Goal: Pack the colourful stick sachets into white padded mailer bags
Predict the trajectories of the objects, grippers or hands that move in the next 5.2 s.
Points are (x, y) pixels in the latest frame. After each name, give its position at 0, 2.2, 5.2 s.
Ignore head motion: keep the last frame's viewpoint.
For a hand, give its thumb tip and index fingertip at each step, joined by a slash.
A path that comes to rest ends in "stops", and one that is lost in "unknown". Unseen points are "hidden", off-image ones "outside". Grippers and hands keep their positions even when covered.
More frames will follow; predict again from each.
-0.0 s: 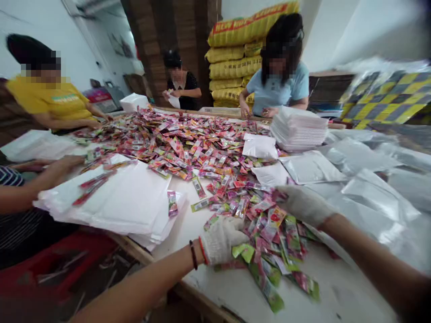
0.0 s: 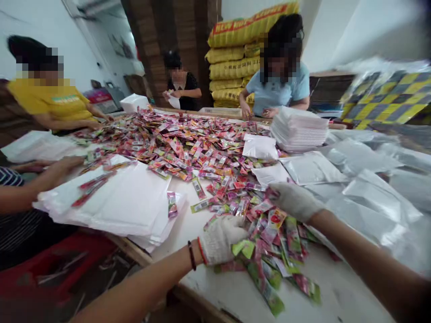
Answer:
bunch of colourful stick sachets: (263, 235) (253, 239) (279, 290)
white padded mailer bag: (128, 197) (128, 197) (234, 246)
left hand: (244, 245)/(242, 241) (199, 206)/(204, 199) (271, 265)/(276, 265)

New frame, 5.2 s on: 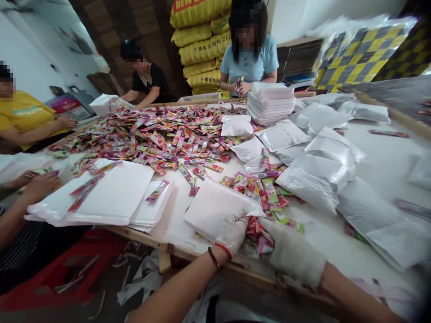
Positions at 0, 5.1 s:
white padded mailer bag: (219, 211) (232, 263)
left hand: (250, 217)/(255, 218) (201, 303)/(216, 292)
right hand: (266, 245)/(257, 232) (285, 314)/(265, 310)

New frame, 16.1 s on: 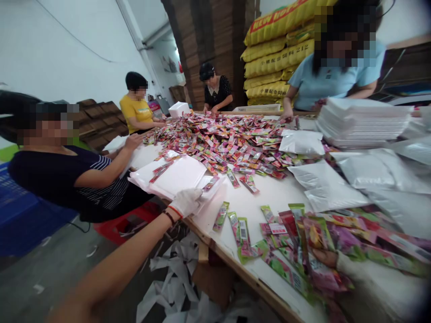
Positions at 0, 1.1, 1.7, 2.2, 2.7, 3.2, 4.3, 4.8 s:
bunch of colourful stick sachets: (330, 247) (389, 255) (310, 264) (311, 267) (312, 266) (304, 265) (302, 253) (300, 236)
white padded mailer bag: (205, 199) (281, 225) (267, 214) (264, 212) (266, 206) (267, 209) (265, 199) (264, 190)
left hand: (199, 201)/(203, 198) (304, 263)/(305, 260) (293, 238)/(302, 243) (297, 237)/(302, 245) (307, 245)/(309, 248) (290, 239)/(292, 240) (290, 230)/(296, 232) (294, 227)/(293, 231)
right hand: (309, 250)/(302, 246) (354, 272)/(363, 264) (325, 280)/(313, 251) (313, 268)/(307, 255) (312, 268)/(311, 256) (310, 254)/(305, 242) (298, 259)/(295, 228) (300, 241)/(298, 224)

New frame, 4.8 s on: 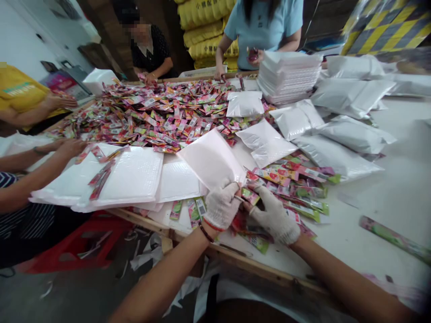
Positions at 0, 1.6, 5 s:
white padded mailer bag: (212, 163) (246, 141) (233, 233)
left hand: (242, 190)/(242, 194) (217, 114)/(208, 123) (217, 273)/(220, 295)
right hand: (248, 201)/(246, 186) (276, 111)/(280, 98) (237, 315)/outside

